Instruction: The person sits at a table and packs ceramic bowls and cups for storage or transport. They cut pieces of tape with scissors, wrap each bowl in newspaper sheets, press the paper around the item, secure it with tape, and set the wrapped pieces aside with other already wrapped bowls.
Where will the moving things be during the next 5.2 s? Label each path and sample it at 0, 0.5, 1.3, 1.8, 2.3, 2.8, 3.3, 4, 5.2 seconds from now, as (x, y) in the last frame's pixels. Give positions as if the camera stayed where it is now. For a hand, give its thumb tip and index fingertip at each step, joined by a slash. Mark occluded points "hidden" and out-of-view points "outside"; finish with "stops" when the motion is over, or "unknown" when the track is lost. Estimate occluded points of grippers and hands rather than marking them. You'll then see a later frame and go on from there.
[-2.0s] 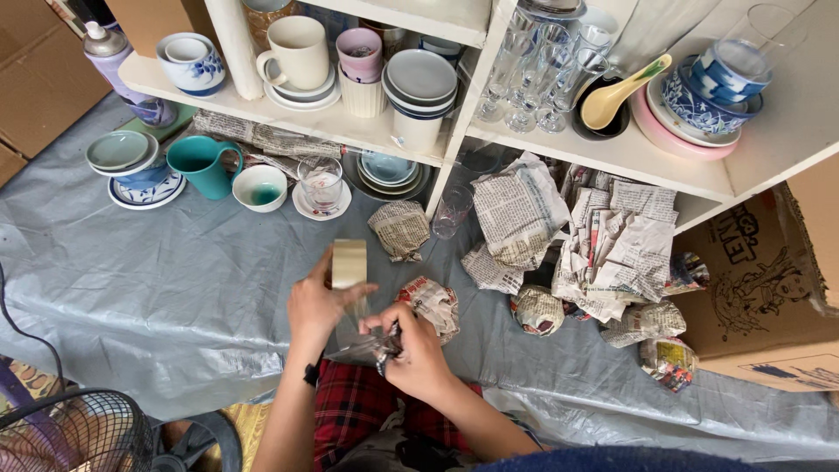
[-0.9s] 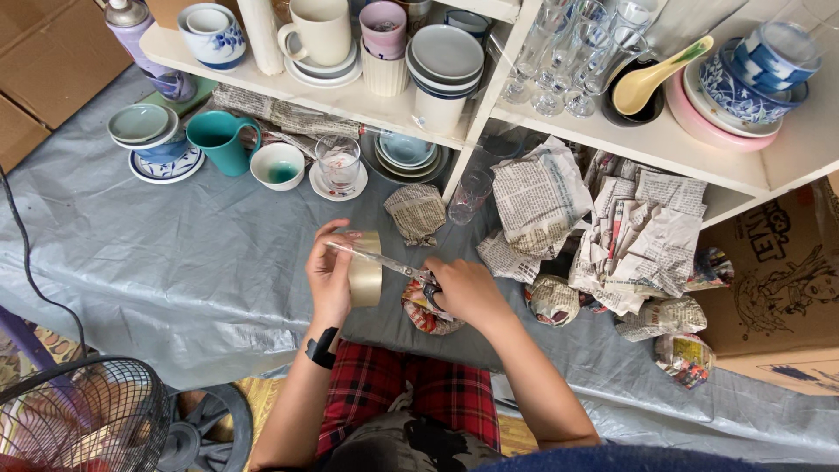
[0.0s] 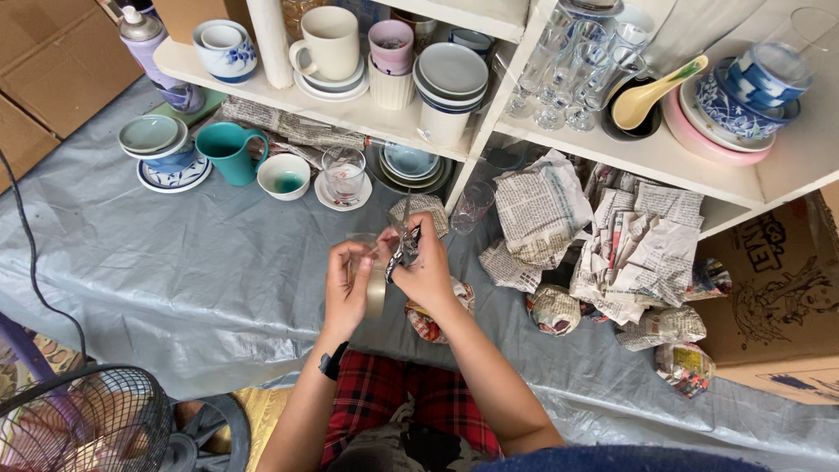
roll of clear packing tape: (372, 282) (367, 259) (399, 247) (395, 284) (299, 239) (275, 226) stops
black-handled scissors: (404, 241) (582, 185) outside (633, 219) (377, 307) (378, 270) stops
strip of clear tape: (368, 244) (505, 159) hidden hidden hidden hidden hidden hidden hidden
left hand: (369, 261)/(361, 250) (391, 258)/(352, 209) (404, 256)/(400, 213) (406, 271)/(383, 232) (341, 236)/(316, 222) (290, 277)/(283, 257) (309, 263)/(310, 244) (313, 264)/(309, 255) (403, 343)/(393, 308)
right hand: (383, 248)/(405, 233) (516, 166)/(558, 174) outside (571, 210)/(615, 190) (369, 323)/(398, 281) (360, 281)/(370, 271) (319, 253)/(318, 247) (309, 260)/(325, 254) (480, 330)/(490, 315)

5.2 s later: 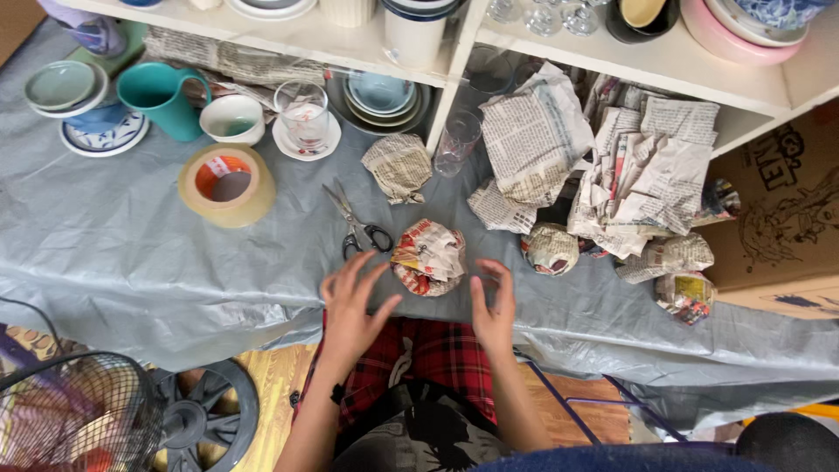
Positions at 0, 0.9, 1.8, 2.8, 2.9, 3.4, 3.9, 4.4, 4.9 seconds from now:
bowl wrapped in red-printed newspaper: (429, 257) (432, 242) stops
strip of clear tape: hidden hidden outside outside outside (461, 238) (440, 240) (425, 242) (422, 238)
left hand: (396, 297)/(381, 262) (440, 270)/(431, 233) (490, 104)/(491, 53) outside outside (444, 237)/(443, 243) (327, 290)/(310, 287) (381, 253)/(373, 233) (399, 263)/(398, 249)
right hand: (475, 277)/(484, 260) (616, 113)/(627, 92) outside outside (732, 10)/outside (489, 219)/(472, 224) (538, 210)/(527, 208) (463, 239)/(463, 249) (437, 218)/(453, 222)

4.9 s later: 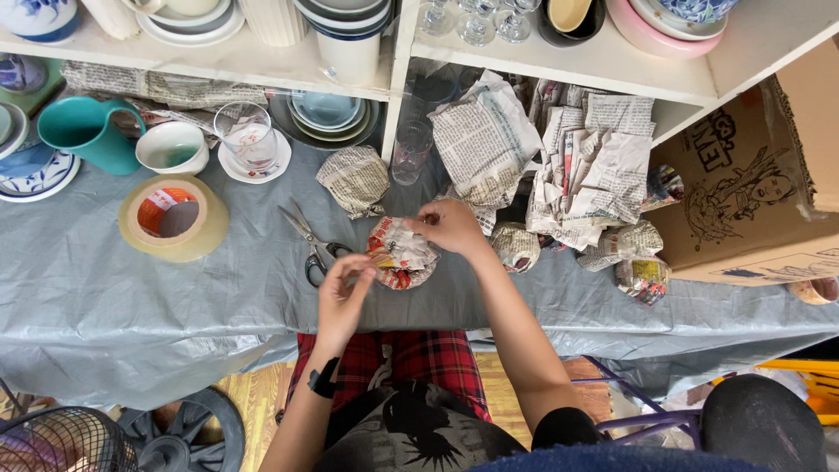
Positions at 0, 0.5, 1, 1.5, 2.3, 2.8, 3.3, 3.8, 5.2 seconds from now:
bowl wrapped in red-printed newspaper: (401, 252) (396, 251) (402, 251) (410, 247) (408, 262) (536, 293) (574, 272) stops
strip of clear tape: (391, 245) (400, 260) (400, 262) hidden hidden hidden hidden hidden hidden
left hand: (370, 273)/(368, 259) (394, 281)/(396, 275) (388, 280)/(391, 274) (374, 275)/(376, 264) (305, 267)/(319, 262) (301, 265)/(313, 261) (358, 292)/(344, 260) (402, 272)/(391, 236) (349, 290)/(334, 263)
right hand: (405, 224)/(420, 226) (399, 232)/(425, 233) (412, 244)/(414, 226) (415, 285)/(434, 242) (384, 306)/(406, 240) (494, 323)/(534, 285) (517, 299)/(569, 285) (422, 247)/(424, 241) (496, 171)/(531, 158)

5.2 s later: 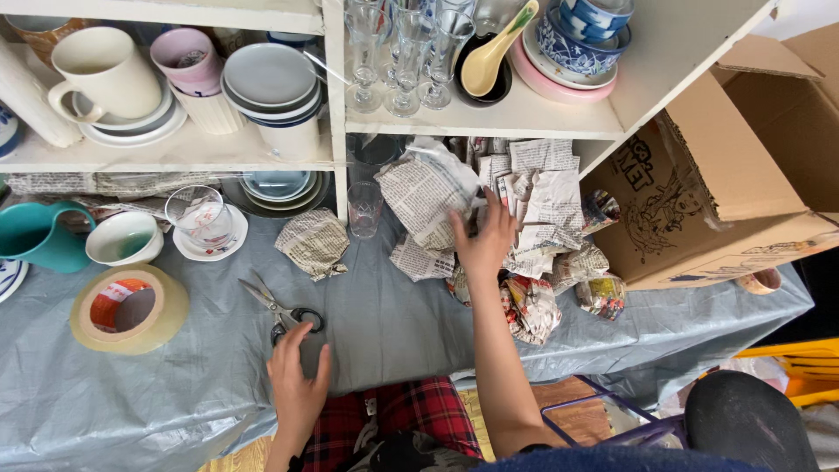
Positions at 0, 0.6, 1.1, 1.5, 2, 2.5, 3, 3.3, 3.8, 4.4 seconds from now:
newspaper sheet with red pictures: (429, 191) (374, 298) (389, 337) (375, 332) (369, 335) (371, 333) (442, 329) stops
newspaper sheet with black-and-white photo: (551, 207) (551, 207) (551, 207) (551, 207) (551, 196) (542, 221) (405, 292) (358, 324) (353, 334) (353, 330)
bunch of folded newspaper sheets: (513, 199) (513, 199) (513, 199) (513, 199) (513, 199) (606, 203) (448, 257) (489, 262) (532, 191) (508, 184)
left hand: (326, 349)/(307, 325) (342, 336)/(342, 325) (324, 337)/(302, 307) (413, 355)/(393, 311) (409, 356)/(388, 311) (411, 357)/(385, 307) (373, 299)/(378, 296) (311, 348)/(313, 337) (300, 341)/(300, 329) (302, 345)/(302, 333)
right hand: (453, 212)/(483, 196) (365, 381)/(368, 368) (405, 379)/(415, 339) (480, 295)/(487, 277) (565, 207)/(572, 199) (624, 217)/(634, 202) (493, 290)/(489, 295) (562, 268)/(546, 242) (610, 158)/(598, 153) (492, 140)/(503, 128)

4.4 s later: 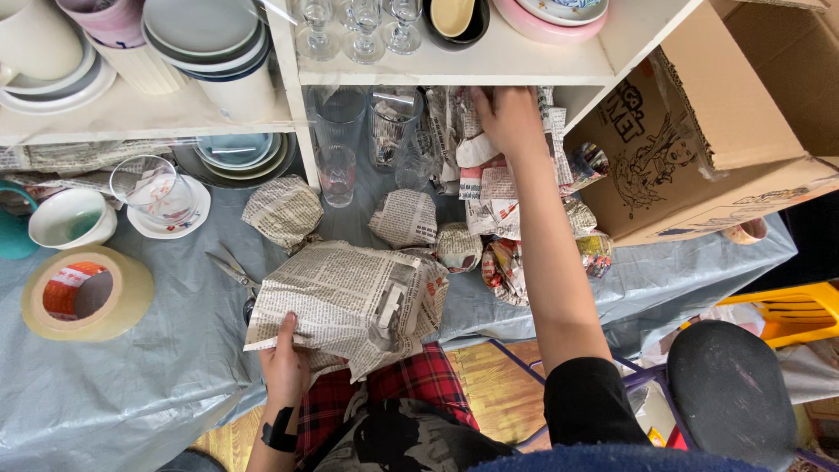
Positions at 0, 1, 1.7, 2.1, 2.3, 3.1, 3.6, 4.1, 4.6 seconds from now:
newspaper sheet with red pictures: (429, 295) (429, 295) (429, 295) (356, 300) (356, 298) (407, 277) stops
newspaper sheet with black-and-white photo: (338, 302) (338, 310) (345, 289) (479, 230) (444, 216) (386, 294) (380, 312) (365, 312) (368, 308)
bunch of folded newspaper sheets: (492, 142) (514, 122) (506, 111) stops
left hand: (288, 319)/(287, 307) (290, 326)/(289, 313) (333, 316)/(333, 308) (368, 353)/(342, 334) (359, 336)/(348, 328) (297, 315)/(313, 301) (270, 350)/(292, 324) (333, 355)/(315, 324) (290, 316)/(268, 285)
right hand: (473, 94)/(485, 80) (461, 109)/(467, 85) (379, 277)/(376, 239) (524, 224)/(553, 202) (460, 233)/(484, 196) (423, 321)/(433, 309) (417, 339)/(417, 319) (410, 335)/(426, 314) (349, 331)/(347, 286)

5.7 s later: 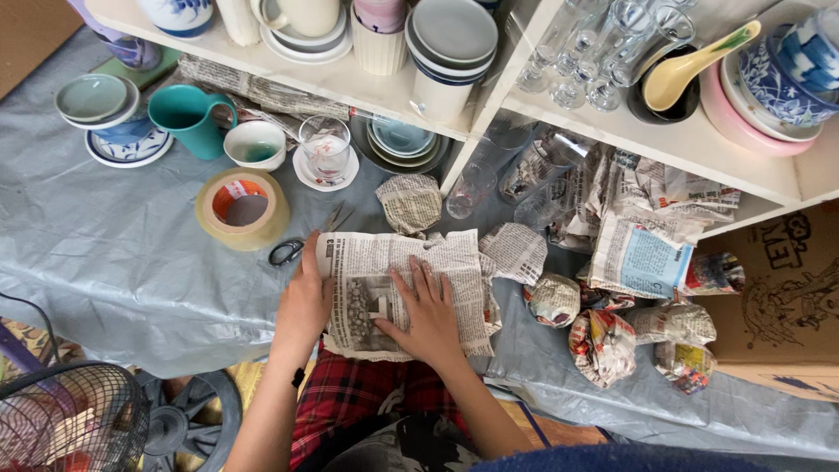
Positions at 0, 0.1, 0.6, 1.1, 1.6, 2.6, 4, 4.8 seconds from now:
newspaper sheet with black-and-white photo: (404, 292) (408, 292) (400, 298) (397, 296) (394, 300) (387, 294) (426, 289) (430, 289)
small white bowl with green center: (254, 146) (254, 146) (254, 146) (256, 146) (323, 212) (406, 287) (406, 304) (413, 297)
left hand: (331, 282)/(313, 235) (332, 284)/(336, 238) (324, 257)/(326, 243) (258, 155)/(253, 148) (301, 244)/(305, 241) (386, 320)/(390, 292) (392, 325)/(403, 312) (385, 340)/(392, 318)
right hand: (380, 317)/(393, 270) (377, 325)/(378, 284) (369, 340)/(363, 294) (365, 341)/(361, 297) (368, 334)/(372, 285) (412, 308)/(420, 299) (429, 290)/(419, 275) (418, 286)/(422, 279)

